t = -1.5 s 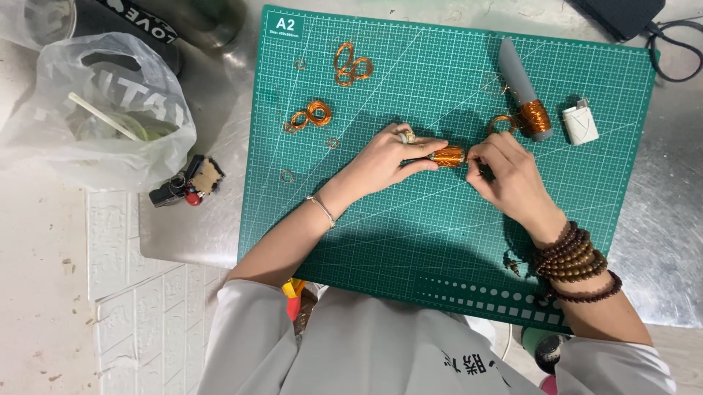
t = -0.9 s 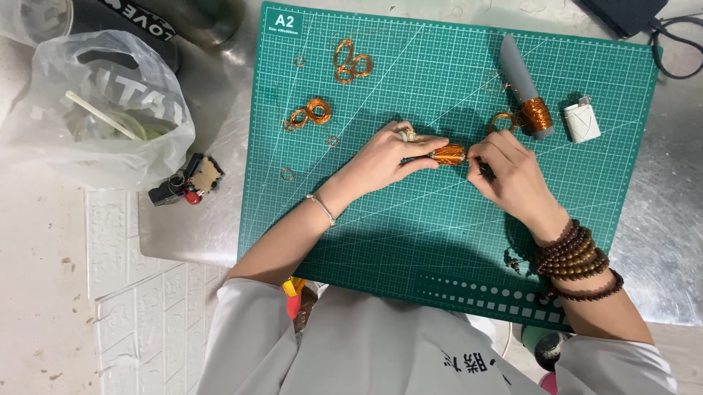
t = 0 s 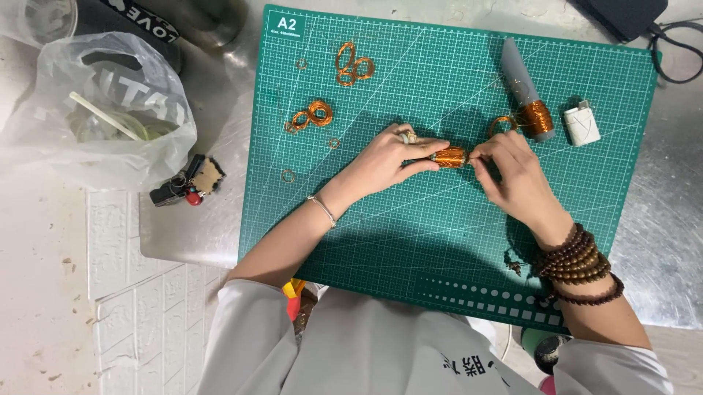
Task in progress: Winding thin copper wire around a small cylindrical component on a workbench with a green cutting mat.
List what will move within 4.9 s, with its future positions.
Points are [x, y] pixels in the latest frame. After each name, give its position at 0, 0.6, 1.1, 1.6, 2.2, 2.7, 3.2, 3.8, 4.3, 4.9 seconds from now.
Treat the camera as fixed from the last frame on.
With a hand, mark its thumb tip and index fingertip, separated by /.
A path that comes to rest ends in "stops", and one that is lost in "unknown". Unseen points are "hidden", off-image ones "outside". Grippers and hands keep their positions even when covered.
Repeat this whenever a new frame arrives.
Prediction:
thin copper wire strand: [470, 157] [469, 160] [468, 158] [467, 158] [468, 158] [469, 158] [468, 159] [469, 159] [485, 159] [492, 167]
right hand: [475, 157]/[473, 157] [468, 162]/[472, 161] [468, 162]/[471, 160] [469, 160]/[471, 160] [471, 161]/[471, 161] [472, 160]/[471, 160] [469, 160]/[471, 160] [472, 160]/[475, 160] [491, 157]/[493, 158] [497, 166]/[498, 168]

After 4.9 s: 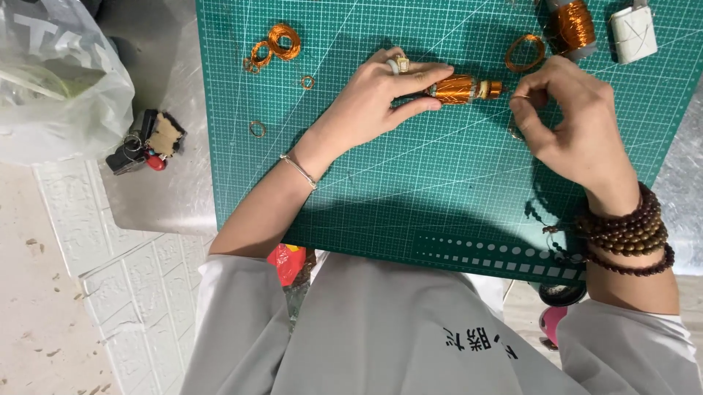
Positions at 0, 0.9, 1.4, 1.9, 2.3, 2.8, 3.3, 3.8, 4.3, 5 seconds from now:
thin copper wire strand: [511, 101] [477, 94] [477, 94] [479, 106] [471, 134] [482, 122] [501, 99] [492, 101] [477, 94] [481, 93]
left hand: [438, 106]/[451, 71] [437, 108]/[447, 69] [438, 108]/[448, 69] [442, 115]/[429, 103] [466, 139]/[460, 132] [435, 133]/[431, 132] [442, 112]/[441, 90] [479, 103]/[477, 108] [465, 96]/[463, 107] [434, 101]/[440, 106]
right hand: [517, 99]/[518, 101] [480, 90]/[485, 94] [480, 90]/[484, 95] [481, 107]/[486, 107] [472, 133]/[472, 131] [485, 119]/[488, 123] [500, 97]/[508, 106] [492, 106]/[492, 106] [484, 100]/[475, 95] [489, 89]/[481, 99]

